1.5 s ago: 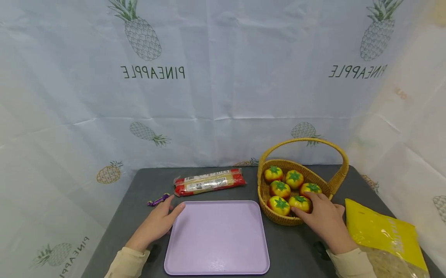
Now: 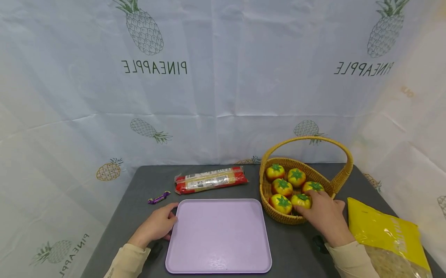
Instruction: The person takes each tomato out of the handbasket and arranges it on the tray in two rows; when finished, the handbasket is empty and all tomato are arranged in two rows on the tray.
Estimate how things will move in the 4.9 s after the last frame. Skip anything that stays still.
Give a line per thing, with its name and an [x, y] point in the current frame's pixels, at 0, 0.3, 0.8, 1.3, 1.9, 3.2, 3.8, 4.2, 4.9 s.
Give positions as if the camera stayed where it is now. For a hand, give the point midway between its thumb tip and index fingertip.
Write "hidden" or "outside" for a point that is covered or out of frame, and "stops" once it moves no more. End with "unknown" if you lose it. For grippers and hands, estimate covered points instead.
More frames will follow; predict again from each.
yellow-red tomato with green top: [301, 202] [303, 198] [281, 189] [237, 191] [202, 204] [191, 214] [189, 214] [193, 216] [193, 217]
right hand: [303, 202] [304, 198] [282, 190] [236, 193] [199, 206] [188, 216] [188, 216] [189, 213] [201, 210]

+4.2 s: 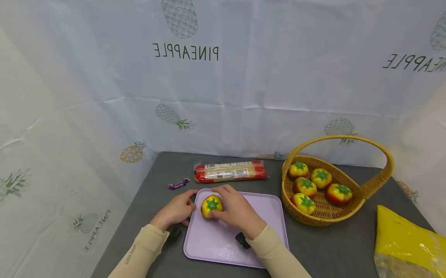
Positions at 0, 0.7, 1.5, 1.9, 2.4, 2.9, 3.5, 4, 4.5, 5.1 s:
yellow-red tomato with green top: [303, 204] [303, 204] [303, 204] [303, 201] [303, 201] [306, 198] [294, 186] [259, 193] [246, 201] [242, 204]
right hand: [209, 204] [223, 202] [305, 200] [304, 201] [302, 201] [303, 197] [292, 186] [257, 194] [241, 202] [238, 206]

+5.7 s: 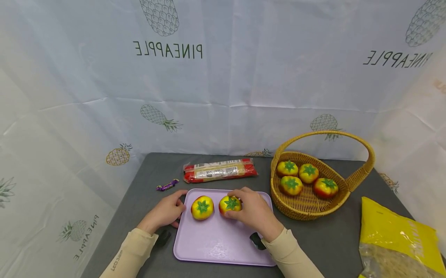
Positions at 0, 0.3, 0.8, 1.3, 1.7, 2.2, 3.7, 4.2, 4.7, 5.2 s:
right hand: [226, 208] [225, 207] [226, 208] [226, 208] [226, 208] [238, 206] [320, 187] [321, 188] [321, 189] [318, 186]

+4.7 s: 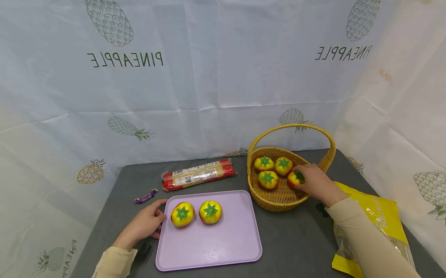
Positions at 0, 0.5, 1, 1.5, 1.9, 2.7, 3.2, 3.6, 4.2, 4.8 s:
yellow-red tomato with green top: [296, 179] [293, 176] [268, 180] [243, 193] [238, 202] [237, 206] stops
right hand: [295, 181] [292, 178] [266, 180] [240, 196] [234, 206] [232, 210] [231, 212] stops

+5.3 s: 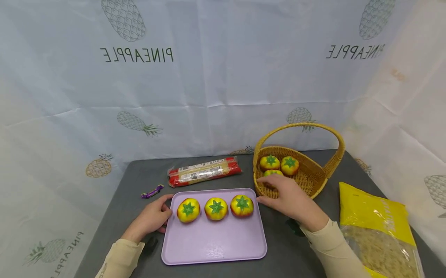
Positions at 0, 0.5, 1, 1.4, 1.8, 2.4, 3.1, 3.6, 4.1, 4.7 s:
yellow-red tomato with green top: [289, 165] [289, 165] [290, 166] [289, 165] [288, 165] [291, 162] [255, 186] [206, 218] [185, 237] [182, 242]
right hand: [259, 192] [290, 163] [291, 163] [288, 164] [288, 165] [290, 163] [255, 190] [204, 223] [182, 242] [178, 247]

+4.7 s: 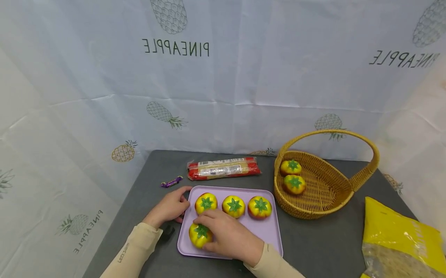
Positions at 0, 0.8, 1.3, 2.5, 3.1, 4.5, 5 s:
right hand: [197, 239] [196, 238] [196, 237] [198, 232] [234, 208] [296, 181] [295, 184]

